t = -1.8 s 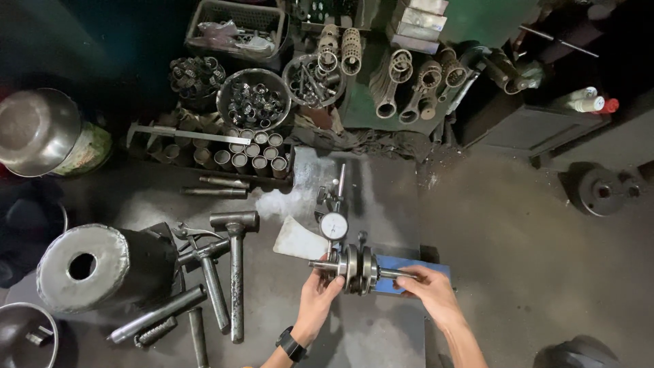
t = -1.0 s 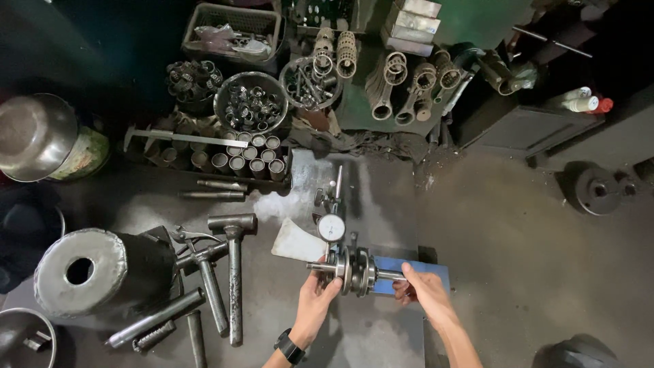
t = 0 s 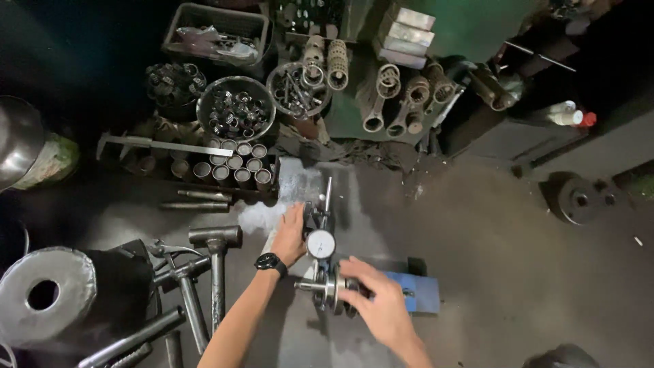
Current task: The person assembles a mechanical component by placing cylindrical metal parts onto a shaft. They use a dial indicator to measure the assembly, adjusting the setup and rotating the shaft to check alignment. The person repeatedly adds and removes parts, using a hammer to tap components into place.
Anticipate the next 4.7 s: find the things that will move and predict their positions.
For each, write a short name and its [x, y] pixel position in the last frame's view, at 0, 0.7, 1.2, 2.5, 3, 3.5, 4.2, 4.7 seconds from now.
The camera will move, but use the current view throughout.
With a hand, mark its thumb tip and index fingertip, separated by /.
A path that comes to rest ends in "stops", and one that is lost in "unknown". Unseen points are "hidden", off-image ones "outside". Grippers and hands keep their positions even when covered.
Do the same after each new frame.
steel crankshaft with connecting rod: [342, 289] [340, 286] [347, 308] [352, 293] [351, 289] [356, 298] stops
left hand: [308, 240]/[300, 203] [304, 244]/[292, 210] [287, 273]/[296, 263] [315, 295]/[323, 288] [315, 290]/[322, 298] [310, 241]/[292, 204] [312, 230]/[306, 195] [309, 228]/[316, 231]
right hand: [341, 294]/[347, 271] [344, 311]/[349, 297] [376, 314]/[367, 299] [382, 303]/[381, 289] [382, 298]/[380, 285] [403, 296]/[391, 295] [403, 294]/[389, 298] [405, 290]/[391, 295]

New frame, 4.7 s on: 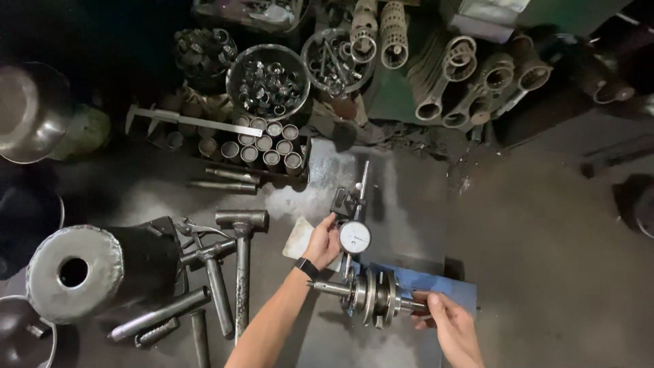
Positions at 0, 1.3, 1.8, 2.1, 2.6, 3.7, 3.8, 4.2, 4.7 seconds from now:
left hand: [333, 214]/[340, 219] [336, 218]/[332, 184] [332, 222]/[332, 186] [322, 266]/[316, 240] [352, 326]/[344, 291] [348, 327]/[340, 295] stops
right hand: [435, 295]/[417, 297] [438, 290]/[419, 294] [423, 299]/[414, 312] [419, 303]/[411, 307] [417, 296]/[410, 310] [415, 299]/[408, 300] [417, 298]/[409, 294] [418, 292]/[409, 307] [416, 299]/[409, 289]

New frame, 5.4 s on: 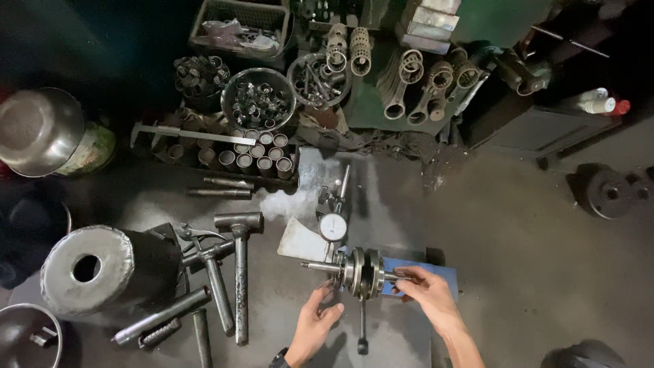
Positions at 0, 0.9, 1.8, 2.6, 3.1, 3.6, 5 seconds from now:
steel crankshaft with connecting rod: [363, 273] [363, 272] [362, 272] [361, 272] [362, 273] [362, 271] [389, 304]
left hand: [340, 307]/[334, 284] [339, 305]/[333, 285] [338, 304]/[333, 289] [337, 306]/[333, 289] [337, 306]/[333, 290] [337, 304]/[333, 288] [360, 243]/[382, 250]
right hand: [401, 280]/[396, 272] [401, 278]/[396, 270] [407, 267]/[396, 282] [399, 280]/[394, 275] [401, 272]/[394, 283] [398, 281]/[396, 273] [424, 312]/[403, 295]

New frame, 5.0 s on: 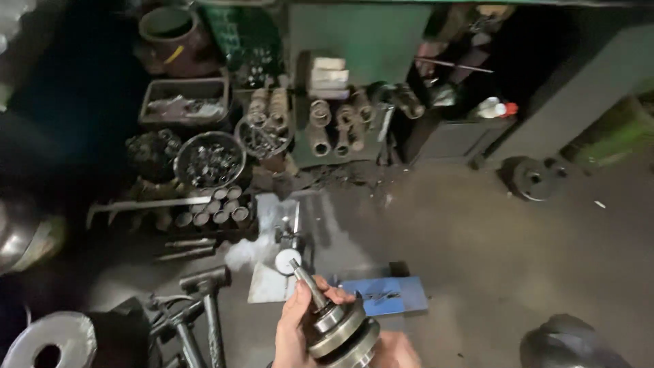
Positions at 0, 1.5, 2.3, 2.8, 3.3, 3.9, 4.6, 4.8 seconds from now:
steel crankshaft with connecting rod: [345, 338] [577, 348] [341, 336] [325, 329] [324, 330] [325, 325] stops
left hand: [299, 284]/[320, 286] outside [300, 338]/[305, 325] [291, 339]/[296, 329] [291, 338]/[297, 334] [306, 341]/[298, 319] stops
right hand: [388, 340]/[368, 327] [562, 350]/[598, 343] [367, 349]/[356, 305] [350, 330]/[347, 314] [348, 330]/[348, 315] [361, 315]/[361, 332] [363, 313]/[362, 332] [359, 321]/[356, 325]

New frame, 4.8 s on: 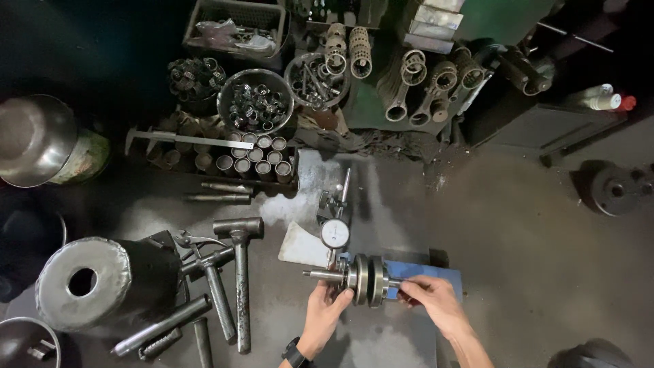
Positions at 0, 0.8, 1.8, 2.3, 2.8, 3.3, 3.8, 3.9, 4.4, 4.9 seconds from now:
steel crankshaft with connecting rod: [369, 280] [368, 281] [361, 277] [362, 272] [372, 250] [279, 279] [103, 334] [99, 310] [60, 294] [60, 299]
small steel piston pin: hidden hidden hidden hidden hidden hidden hidden hidden outside [23, 337]
left hand: [349, 291]/[342, 270] [349, 292]/[342, 270] [340, 302]/[332, 275] [340, 302]/[328, 276] [310, 291]/[319, 282] [201, 312]/[240, 279] [7, 367]/[54, 320] [43, 349]/[69, 314] outside [54, 347]/[54, 344]
right hand: [404, 284]/[399, 287] [402, 294]/[399, 281] [402, 282]/[396, 287] [370, 262]/[391, 227] [391, 259]/[391, 252] [335, 235]/[327, 225] outside outside outside [81, 312]/[78, 281]

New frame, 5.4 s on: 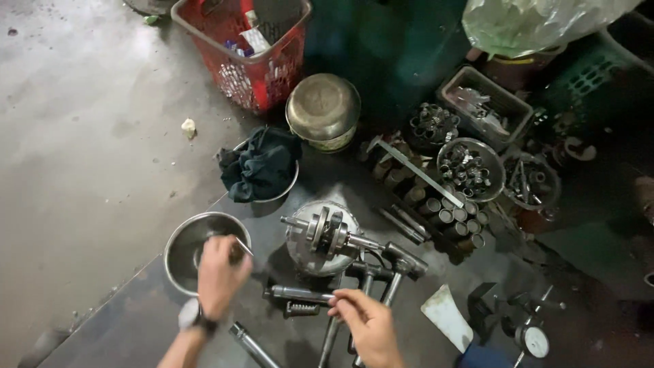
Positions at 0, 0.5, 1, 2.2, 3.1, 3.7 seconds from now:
small steel piston pin: [243, 247] [289, 236] [346, 223] [340, 223] [332, 234] [327, 220]
left hand: [253, 264]/[243, 246] [327, 260]/[316, 226] [328, 229]/[330, 214] [326, 229]/[327, 214] [339, 238]/[331, 218] [342, 223]/[318, 200]
right hand: [345, 302]/[338, 294] [366, 295]/[365, 289] [356, 230]/[353, 222] [347, 228]/[346, 221] [369, 245]/[365, 227] [374, 272]/[364, 272]

